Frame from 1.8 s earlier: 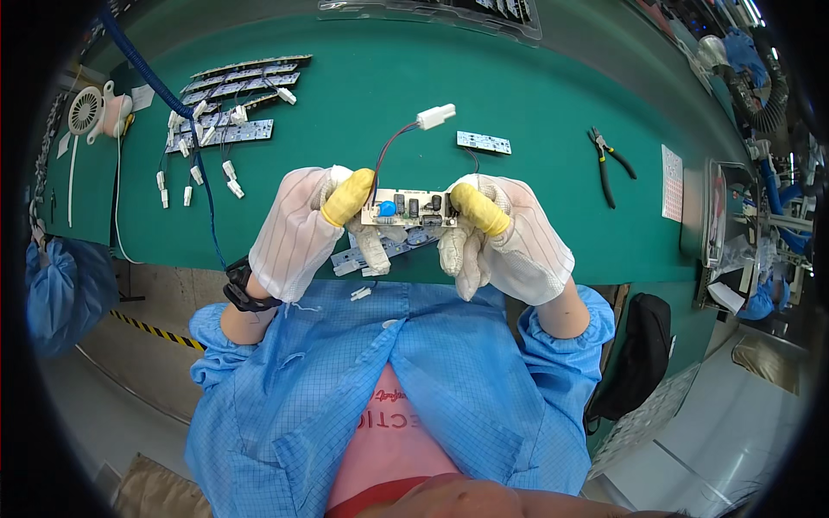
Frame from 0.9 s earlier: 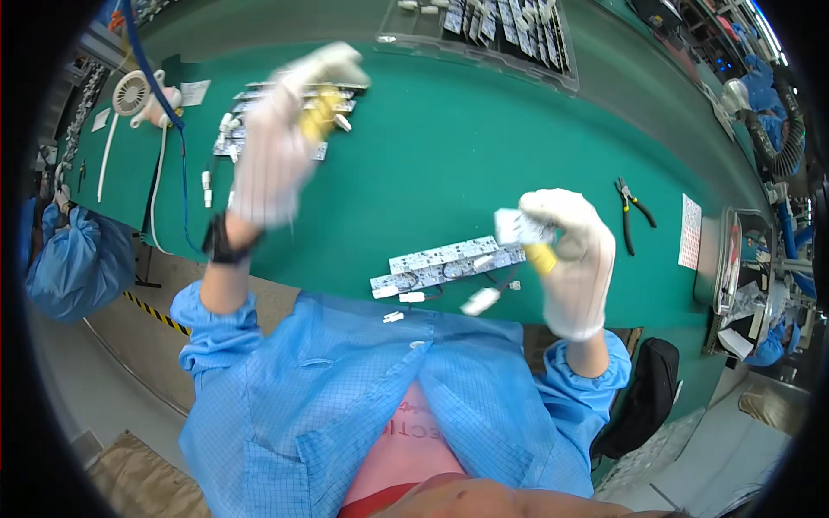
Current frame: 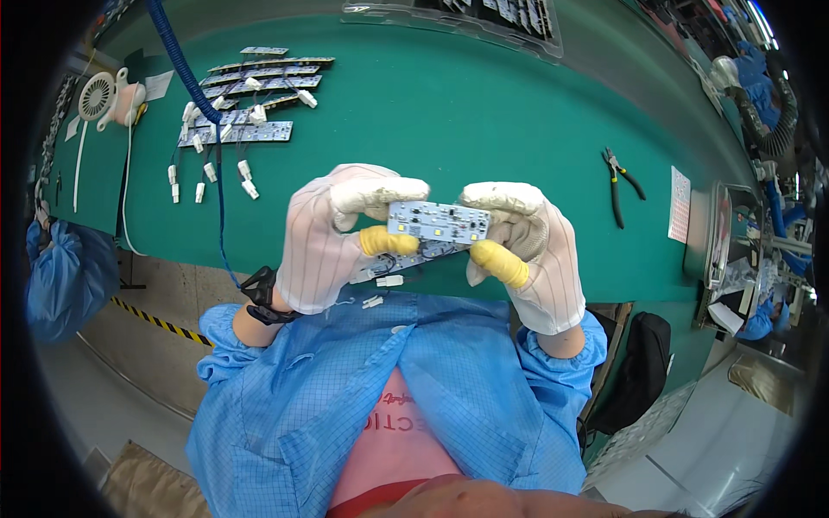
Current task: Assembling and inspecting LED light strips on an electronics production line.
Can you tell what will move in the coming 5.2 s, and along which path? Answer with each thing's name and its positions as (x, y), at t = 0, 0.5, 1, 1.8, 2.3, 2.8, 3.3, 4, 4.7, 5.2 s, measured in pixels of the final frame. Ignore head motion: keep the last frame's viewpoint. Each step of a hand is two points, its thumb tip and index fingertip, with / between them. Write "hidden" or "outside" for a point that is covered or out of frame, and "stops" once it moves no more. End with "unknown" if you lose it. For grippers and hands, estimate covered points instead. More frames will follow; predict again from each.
small LED circuit board with wired connector: (439, 221) (437, 224) (343, 63) hidden hidden hidden hidden hidden hidden hidden
bunch of LED strips with white connectors: (250, 98) (250, 98) (250, 98) (227, 32) outside stops
left hand: (416, 254)/(409, 192) (390, 238)/(395, 192) (295, 80)/(330, 46) (227, 52)/(198, 20) (292, 0)/outside (253, 69)/(262, 27) (238, 78)/(246, 32) (237, 81)/(250, 32) (239, 85)/(250, 35) (242, 63)/(259, 16)
right hand: (472, 250)/(477, 196) (475, 230)/(461, 214) (476, 229)/(492, 165) (526, 192)/(531, 170) (566, 220)/(544, 198) (512, 284)/(512, 264) (522, 279)/(523, 259) (524, 289)/(526, 271) (514, 261)/(513, 244) (460, 282)/(477, 271)

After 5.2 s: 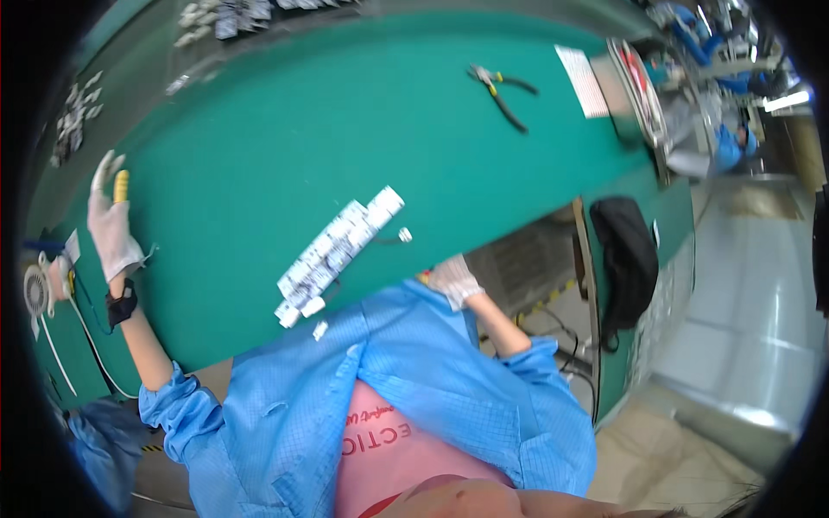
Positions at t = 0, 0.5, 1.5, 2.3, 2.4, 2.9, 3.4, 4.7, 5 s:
small LED circuit board with wired connector: (301, 268) (301, 268) (301, 268) (301, 268) (301, 268) (301, 268) hidden (233, 194) (238, 188)
small LED circuit board with wired connector: (343, 223) (343, 223) (343, 223) (343, 223) (343, 223) (343, 223) (348, 230) (302, 150) (307, 143)
left hand: (118, 202)/(109, 153) (110, 199)/(106, 162) (118, 217)/(101, 173) (140, 189)/(126, 168) (139, 190)/(125, 169) (139, 190)/(123, 169) (345, 260)/(381, 224) (232, 210)/(227, 182) (251, 225)/(225, 176)
right hand: (410, 267)/(421, 247) (448, 259)/(447, 260) (429, 244)/(424, 229) (345, 123)/(336, 114) (342, 131)/(333, 122) (341, 150)/(333, 142) (340, 193)/(335, 186) (316, 173)/(277, 151) (318, 133)/(309, 124)

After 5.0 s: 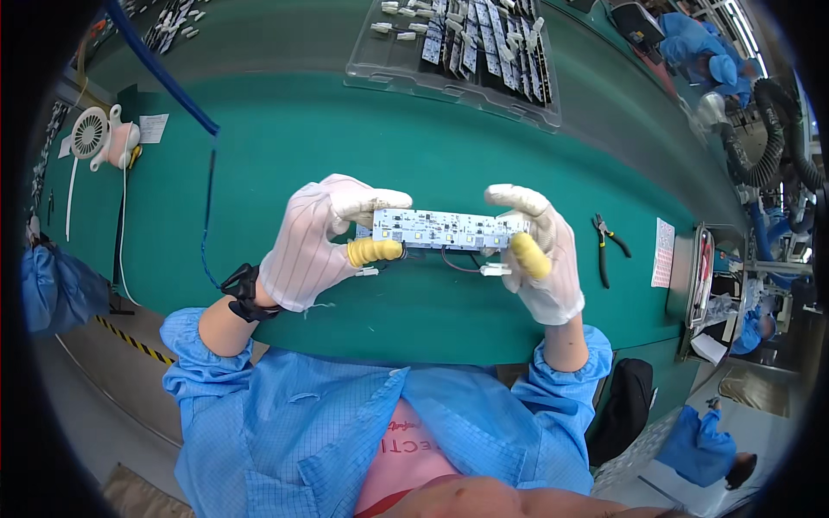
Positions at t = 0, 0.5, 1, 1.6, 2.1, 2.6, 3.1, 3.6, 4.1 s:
small LED circuit board with wired connector: (413, 227) (408, 226) (410, 230) (401, 201) (317, 134) (329, 125) (403, 204) (407, 231) (414, 225)
small LED circuit board with wired connector: (491, 232) (490, 233) (495, 236) (456, 222) (477, 207) stops
tiny red sticker: hidden hidden hidden hidden hidden hidden (645, 191) (554, 207) (410, 237)
left hand: (400, 261)/(397, 201) (393, 261)/(395, 201) (391, 258)/(388, 200) (349, 202)/(360, 186) (289, 130)/(306, 142) (292, 123)/(309, 140) (403, 210)/(419, 219) (393, 275)/(414, 252) (397, 277)/(417, 247)
right hand: (507, 232)/(493, 210) (520, 244)/(508, 214) (515, 250)/(512, 216) (458, 229)/(464, 203) (598, 179)/(610, 166) (667, 239)/(676, 227) (652, 211)/(669, 173) (438, 235)/(410, 190) (427, 235)/(435, 142)

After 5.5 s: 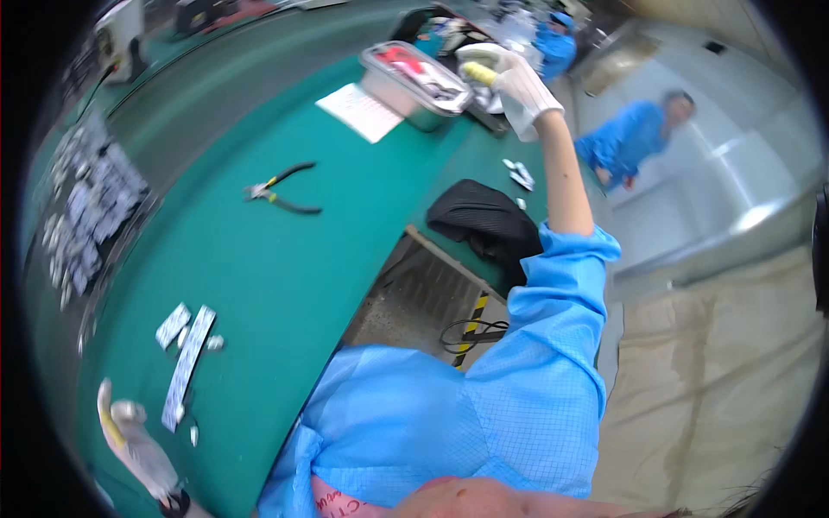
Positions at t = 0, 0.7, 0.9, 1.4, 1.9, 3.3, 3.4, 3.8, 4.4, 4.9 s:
small LED circuit board with wired connector: (172, 325) (161, 357) (171, 391) (164, 397) stops
left hand: (115, 411)/(103, 380) (153, 421)/(118, 368) (192, 411)/(156, 385) (189, 421)/(154, 393) (186, 430)/(154, 398) (188, 432)/(150, 402) (189, 432)/(150, 401) (183, 422)/(150, 398) (187, 430)/(147, 405) (184, 426)/(148, 398)
right hand: (463, 71)/(458, 56) (172, 356)/(160, 345) (173, 394)/(168, 373) (177, 399)/(160, 365) (176, 402)/(161, 367) (179, 393)/(161, 360) (176, 395)/(160, 361) (175, 401)/(158, 358) (181, 398)/(161, 363) (177, 397)/(159, 356)

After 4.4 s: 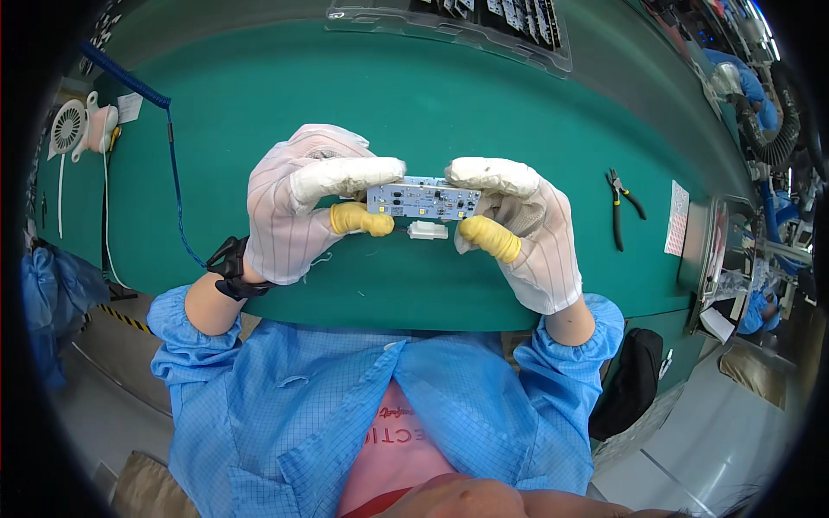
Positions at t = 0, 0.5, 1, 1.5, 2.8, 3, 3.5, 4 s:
small LED circuit board with wired connector: (424, 201) (425, 198) (418, 187) (233, 126) stops
long LED strip with wired connectors: hidden hidden hidden (430, 192) (457, 163) stops
left hand: (385, 240)/(383, 168) (393, 236)/(387, 162) (360, 205)/(357, 188) (236, 142)/(217, 90) (368, 198)/(356, 135) (360, 192)/(351, 133) (349, 178)/(344, 117) (346, 176)/(344, 115)
right hand: (462, 236)/(457, 170) (465, 232)/(462, 163) (461, 199)/(437, 178) (511, 210)/(520, 180) (594, 175)/(576, 156) (585, 179)/(572, 158) (579, 187)/(566, 165) (577, 202)/(569, 172)

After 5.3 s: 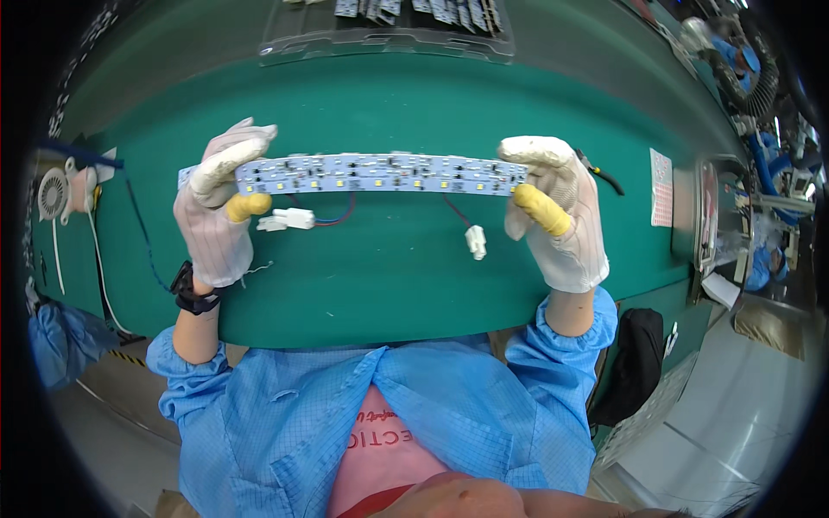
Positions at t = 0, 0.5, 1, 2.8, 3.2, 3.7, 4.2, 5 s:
long LED strip with wired connectors: (381, 172) (394, 164) (390, 166) (371, 163) (384, 167) (397, 163) (385, 167) (234, 142)
left hand: (270, 200)/(261, 145) (289, 223)/(276, 158) (276, 223)/(272, 152) (246, 161)/(250, 127) (264, 223)/(272, 157) (264, 171)/(271, 148) (246, 166)/(272, 152) (133, 174)/(120, 129)
right hand: (517, 188)/(506, 151) (518, 174)/(507, 142) (511, 169)/(502, 138) (499, 197)/(483, 147) (497, 162)/(485, 137) (516, 167)/(490, 168) (518, 158)/(485, 177) (370, 137)/(448, 14)

